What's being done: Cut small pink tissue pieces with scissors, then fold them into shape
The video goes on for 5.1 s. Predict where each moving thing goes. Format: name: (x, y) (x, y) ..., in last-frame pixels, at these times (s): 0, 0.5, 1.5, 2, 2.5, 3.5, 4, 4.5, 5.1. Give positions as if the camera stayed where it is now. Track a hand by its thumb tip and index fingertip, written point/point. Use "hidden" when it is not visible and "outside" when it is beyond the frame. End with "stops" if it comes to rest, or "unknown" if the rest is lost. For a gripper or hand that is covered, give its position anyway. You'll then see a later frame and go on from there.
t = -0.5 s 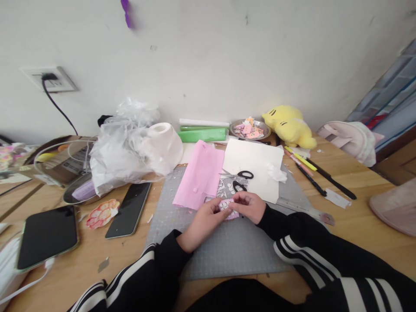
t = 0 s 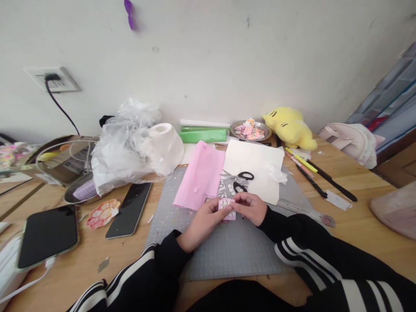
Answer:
left hand: (233, 207)/(232, 209) (231, 203)/(233, 210) (231, 206)/(231, 212) (233, 208)/(233, 213) (232, 207)/(234, 215) (234, 210)/(235, 217) (234, 208)/(236, 217) (236, 212)/(236, 222) (236, 214)/(237, 222)

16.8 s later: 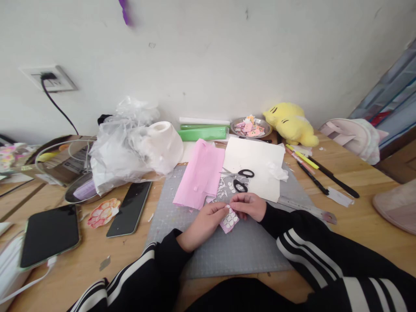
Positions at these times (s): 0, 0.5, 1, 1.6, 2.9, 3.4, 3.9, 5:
folded pink tissue with white patterned template: (229, 219) (229, 220) (225, 210) (226, 210) (223, 206) (223, 208) (223, 206) (225, 211)
left hand: (230, 208)/(230, 220) (231, 209)/(227, 222) (231, 204)/(230, 209) (233, 204)/(231, 211) (230, 201)/(228, 206) (230, 202)/(229, 206) (229, 201)/(228, 205) (233, 206)/(229, 212)

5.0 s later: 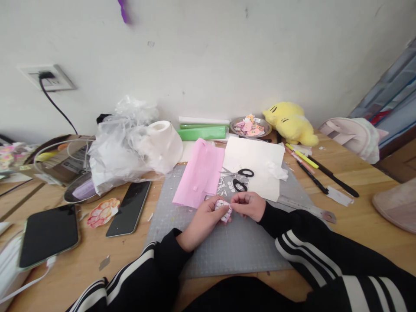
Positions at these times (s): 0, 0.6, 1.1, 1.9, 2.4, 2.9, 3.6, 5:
left hand: (232, 205)/(229, 212) (232, 205)/(231, 211) (233, 207)/(230, 212) (234, 210)/(230, 216) (235, 214)/(233, 219) (235, 211)/(233, 214) (232, 207)/(230, 212) (232, 207)/(229, 209)
right hand: (228, 206)/(232, 206) (228, 200)/(232, 203) (228, 203)/(232, 205) (229, 211)/(232, 211) (234, 215)/(234, 214) (230, 204)/(232, 206) (229, 207)/(233, 208) (227, 208)/(232, 207)

